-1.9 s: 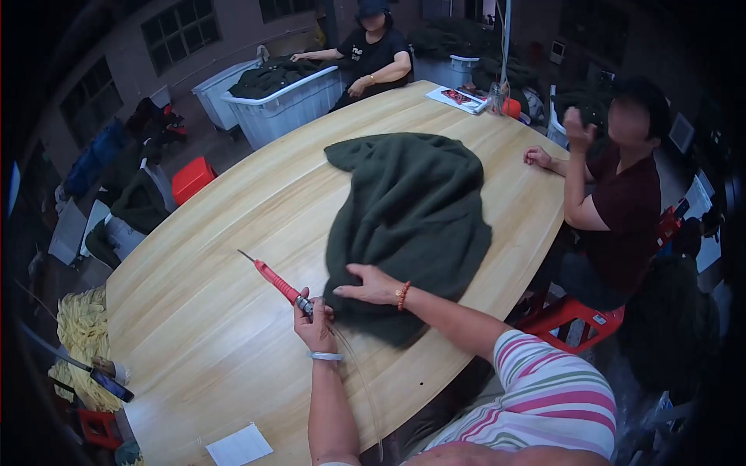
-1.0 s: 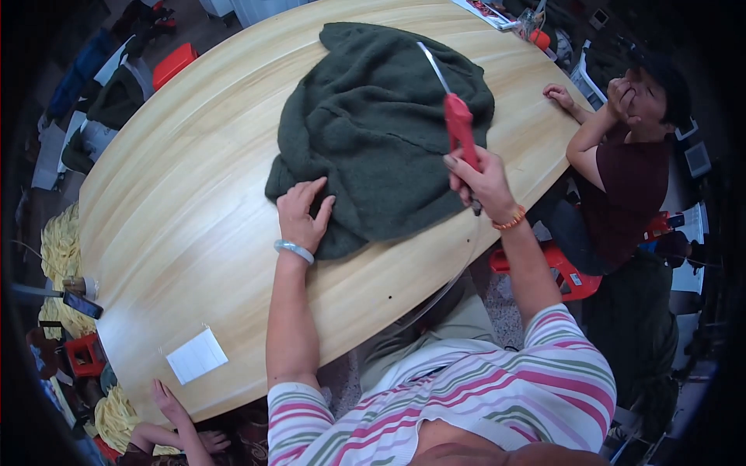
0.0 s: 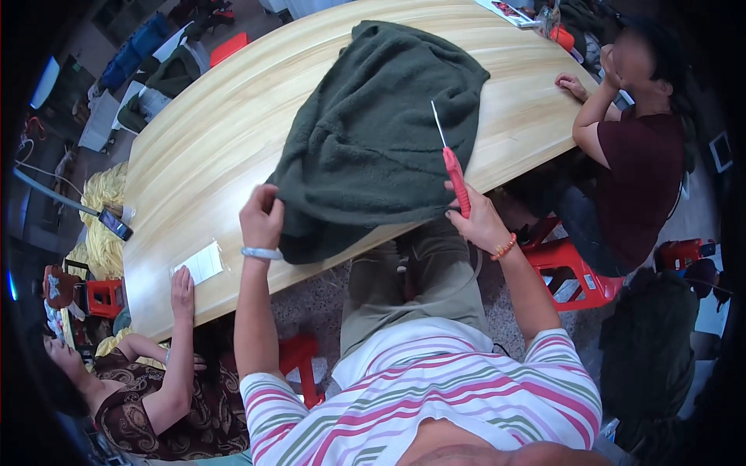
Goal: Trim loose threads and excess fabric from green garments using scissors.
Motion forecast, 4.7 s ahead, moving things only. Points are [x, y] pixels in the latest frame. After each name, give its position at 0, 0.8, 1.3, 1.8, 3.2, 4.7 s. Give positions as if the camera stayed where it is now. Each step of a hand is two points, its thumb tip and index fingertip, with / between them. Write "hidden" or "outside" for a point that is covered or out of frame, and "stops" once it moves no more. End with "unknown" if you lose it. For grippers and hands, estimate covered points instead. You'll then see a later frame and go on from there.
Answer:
dark green hooded cardigan: [375, 137] [392, 127] [376, 112] [371, 112] [375, 116] [378, 117]
red-handled corded trimming tool: [453, 170] [507, 212] [478, 217] [442, 218] [458, 236] [467, 250]
left hand: [279, 197]/[275, 193] [394, 178]/[398, 160] [384, 154]/[378, 152] [380, 158]/[378, 148] [401, 180]/[400, 176] [409, 185]/[407, 180]
right hand: [454, 205]/[455, 174] [494, 242]/[494, 236] [471, 235]/[484, 219] [447, 237]/[451, 220] [463, 259]/[466, 241] [471, 272]/[473, 254]

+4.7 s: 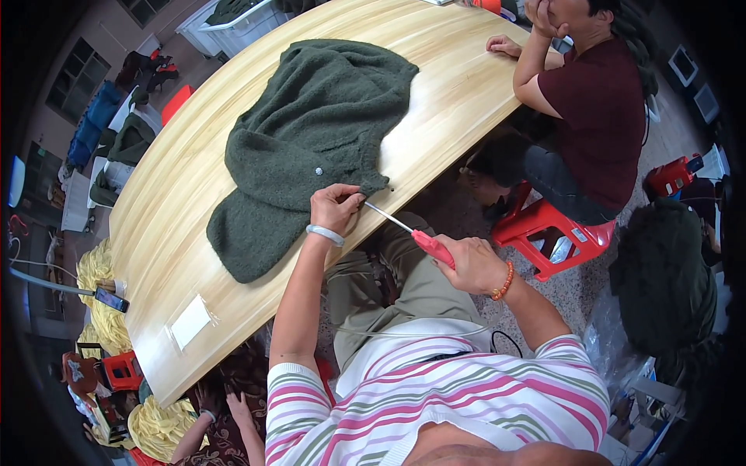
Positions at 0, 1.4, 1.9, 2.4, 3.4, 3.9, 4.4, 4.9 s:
dark green hooded cardigan: [309, 140] [304, 141] [305, 140] [290, 141] [285, 148] [290, 157] stops
red-handled corded trimming tool: [428, 243] [413, 244] [412, 244] [432, 226] [453, 217] [461, 223] [443, 244] [453, 230]
left hand: [359, 195]/[357, 190] [337, 214]/[331, 198] [337, 207]/[336, 200] [247, 248]/[252, 241] [360, 205]/[362, 195] [371, 205]/[373, 191] [380, 202]/[379, 174] [384, 194]/[383, 171]
right hand: [437, 264]/[436, 245] [426, 261]/[421, 239] [425, 260]/[421, 241] [436, 246]/[436, 225] [453, 236]/[456, 218] [460, 242]/[463, 224] [454, 262]/[453, 243] [458, 248]/[457, 229]

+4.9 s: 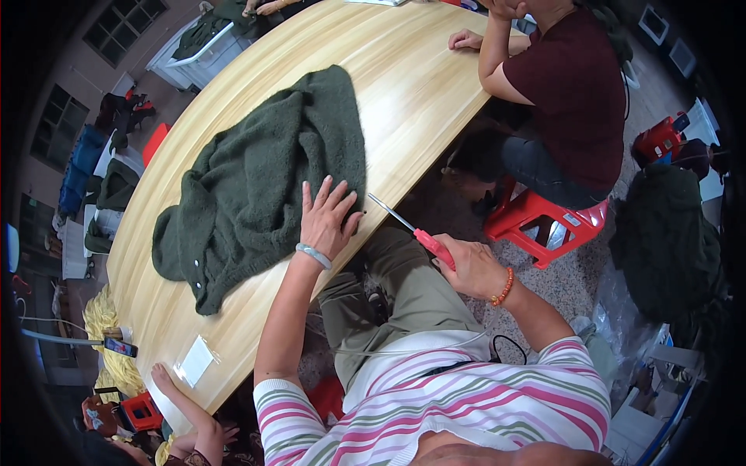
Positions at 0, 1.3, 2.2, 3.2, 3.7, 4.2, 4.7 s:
red-handled corded trimming tool: [430, 243] [431, 226] [437, 211] [450, 190] [450, 185] [454, 179] [433, 199]
left hand: [357, 215]/[353, 192] [365, 183]/[361, 165] [372, 156]/[364, 136] [398, 154]/[390, 133] [404, 153]/[393, 131] [407, 153]/[392, 130] [393, 161]/[382, 139]
right hand: [438, 262]/[435, 242] [437, 246]/[437, 225] [440, 231]/[443, 211] [449, 209]/[445, 193] [449, 201]/[446, 190] [452, 200]/[447, 187] [429, 216]/[425, 202]

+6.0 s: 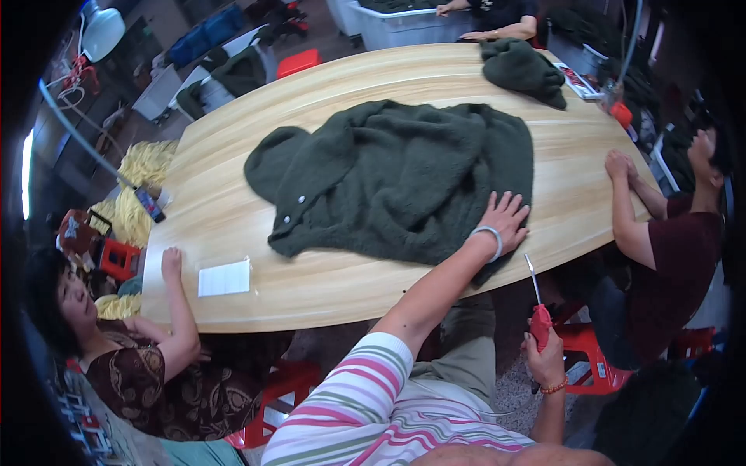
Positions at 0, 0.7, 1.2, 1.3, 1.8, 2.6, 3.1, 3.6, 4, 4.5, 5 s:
dark green hooded cardigan: [396, 181] [404, 189] [403, 189] [402, 188] [419, 189] [417, 191] [417, 191] [404, 187] stops
red-handled corded trimming tool: [540, 323] [551, 320] [536, 309] [539, 309] [547, 321] [546, 318] [545, 320] [534, 315] [499, 318] [478, 323] [490, 314]
left hand: [527, 232]/[526, 207] [469, 251]/[471, 233] [265, 226]/[261, 221] [263, 208]/[260, 204] [450, 267]/[460, 260] [422, 275]/[430, 265] [441, 294]/[446, 280] [398, 252]/[403, 246] [413, 258]/[415, 248] [409, 253]/[408, 245] [433, 240]/[432, 235]
right hand: [529, 335]/[532, 322] [537, 331]/[543, 312] [523, 321]/[533, 305] [525, 324]/[536, 309] [534, 333]/[544, 319] [534, 332]/[543, 314] [532, 333]/[542, 317] [525, 332]/[534, 315] [500, 336]/[505, 315] [483, 342]/[486, 326] [494, 334]/[497, 315]

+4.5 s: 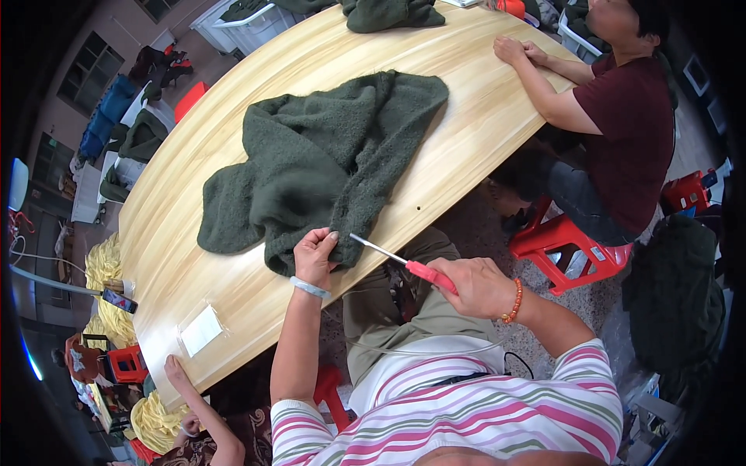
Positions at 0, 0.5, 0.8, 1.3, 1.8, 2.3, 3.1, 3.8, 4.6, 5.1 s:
dark green hooded cardigan: [317, 165] [320, 166] [318, 163] [325, 161] [339, 164] [332, 161] [329, 158] [335, 151] [332, 153] [330, 158]
red-handled corded trimming tool: [424, 273] [434, 258] [428, 263] [454, 247] [482, 241] [466, 253] [456, 249] [473, 237] [458, 226] [466, 232]
left hand: [335, 233]/[331, 227] [351, 211]/[349, 207] [342, 214]/[340, 207] [367, 189]/[357, 182] [426, 229]/[413, 204] [379, 199]/[380, 197] [383, 195]/[383, 197] [392, 175]/[393, 169] stops
right hand: [439, 289]/[435, 272] [448, 277]/[443, 256] [444, 281]/[439, 261] [461, 269]/[461, 249] [484, 261]/[485, 244] [474, 273]/[474, 253] [466, 269]/[467, 253] [479, 258]/[481, 240] [465, 249]/[469, 237] [472, 253]/[474, 237]

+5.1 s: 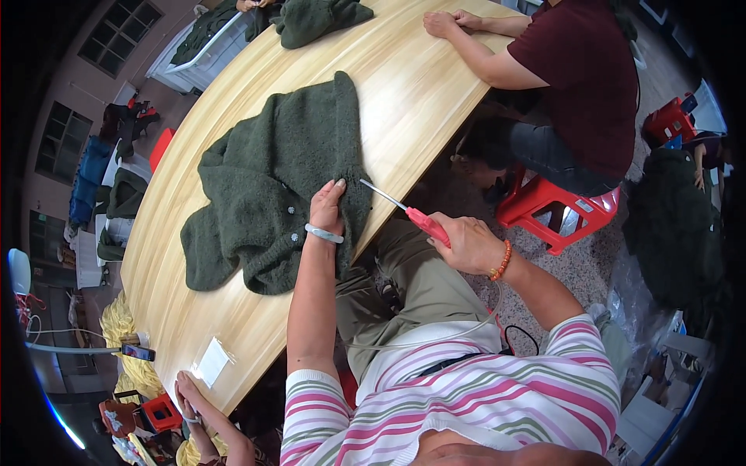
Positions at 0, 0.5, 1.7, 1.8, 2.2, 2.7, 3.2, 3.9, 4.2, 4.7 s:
dark green hooded cardigan: [282, 181] [280, 184] [275, 192] [274, 192] [272, 191] [270, 192] [270, 193] [339, 120] [348, 122] [346, 122]
red-handled corded trimming tool: [423, 221] [417, 229] [421, 271] [422, 268] [419, 276] [416, 272] [438, 245] [463, 192] [421, 195] [357, 203]
left hand: [342, 182]/[345, 178] [344, 178]/[347, 177] [331, 229]/[331, 224] [332, 229]/[332, 224] [330, 227]/[330, 222] [329, 230]/[329, 220] [282, 252]/[255, 244] [393, 174]/[392, 143] [342, 231]/[322, 201] [337, 211]/[325, 190]
right hand: [433, 241]/[433, 224] [430, 247]/[430, 230] [436, 286]/[433, 271] [436, 283]/[434, 268] [436, 286]/[431, 270] [432, 283]/[426, 267] [449, 263]/[444, 240] [460, 213]/[462, 196] [425, 213]/[427, 195] [363, 226]/[363, 208]

